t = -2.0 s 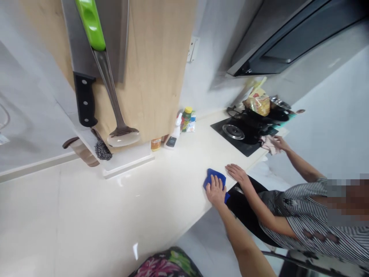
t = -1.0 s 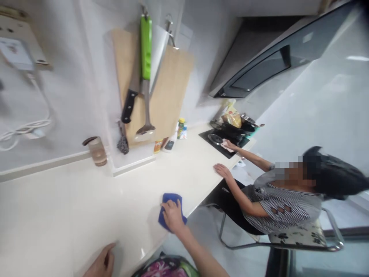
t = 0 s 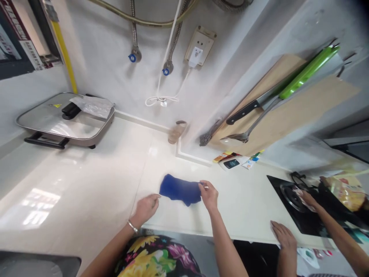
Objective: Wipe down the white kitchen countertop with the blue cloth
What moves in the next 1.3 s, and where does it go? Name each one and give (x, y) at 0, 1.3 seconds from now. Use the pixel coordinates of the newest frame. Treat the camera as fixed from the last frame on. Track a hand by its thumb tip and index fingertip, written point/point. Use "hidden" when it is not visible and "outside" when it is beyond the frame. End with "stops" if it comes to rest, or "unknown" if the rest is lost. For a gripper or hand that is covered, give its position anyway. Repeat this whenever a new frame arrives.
blue cloth: (181, 190) (190, 175)
left hand: (155, 201)/(160, 198) (169, 161)/(166, 160)
right hand: (202, 182)/(201, 182) (216, 185)/(212, 185)

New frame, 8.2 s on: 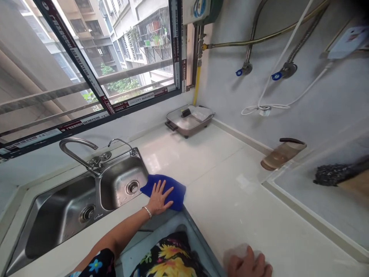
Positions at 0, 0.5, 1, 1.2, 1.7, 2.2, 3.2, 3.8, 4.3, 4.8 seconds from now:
blue cloth: (164, 191) (164, 172) (159, 151) (157, 147) (156, 143) (167, 162) (151, 147) (162, 138) (173, 143) (169, 162)
left hand: (171, 202)/(173, 188) (171, 178)/(172, 168) (167, 156)/(166, 149) (166, 149)/(164, 144) (166, 144)/(162, 140) (176, 171)/(176, 161) (159, 149)/(157, 144) (171, 139)/(167, 134) (182, 149)/(182, 143) (174, 169)/(178, 163)
right hand: (237, 259)/(253, 244) (232, 252)/(254, 244) (240, 257)/(251, 243) (242, 259)/(249, 242) (243, 259)/(251, 243) (239, 258)/(250, 246) (243, 260)/(251, 244) unknown

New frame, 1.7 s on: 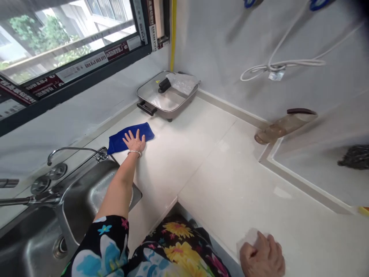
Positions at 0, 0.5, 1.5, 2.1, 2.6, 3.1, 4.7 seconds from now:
blue cloth: (131, 137) (153, 162) (125, 144) (137, 127) (154, 133) (155, 160) (172, 182)
left hand: (144, 136)/(138, 130) (166, 170)/(164, 157) (136, 145)/(131, 138) (149, 126)/(143, 121) (167, 138)/(164, 129) (163, 169)/(167, 159) (178, 191)/(176, 175)

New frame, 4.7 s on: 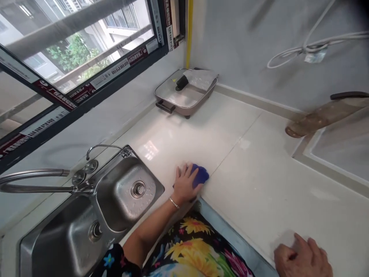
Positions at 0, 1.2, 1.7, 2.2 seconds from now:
blue cloth: (194, 176) (174, 127) (231, 155) (257, 215)
left hand: (201, 185)/(198, 170) (178, 126)/(172, 121) (239, 158)/(235, 147) (261, 226)/(270, 213)
right hand: (286, 251)/(299, 236) (292, 252)/(301, 235) (291, 246)/(301, 234) (287, 242)/(299, 231)

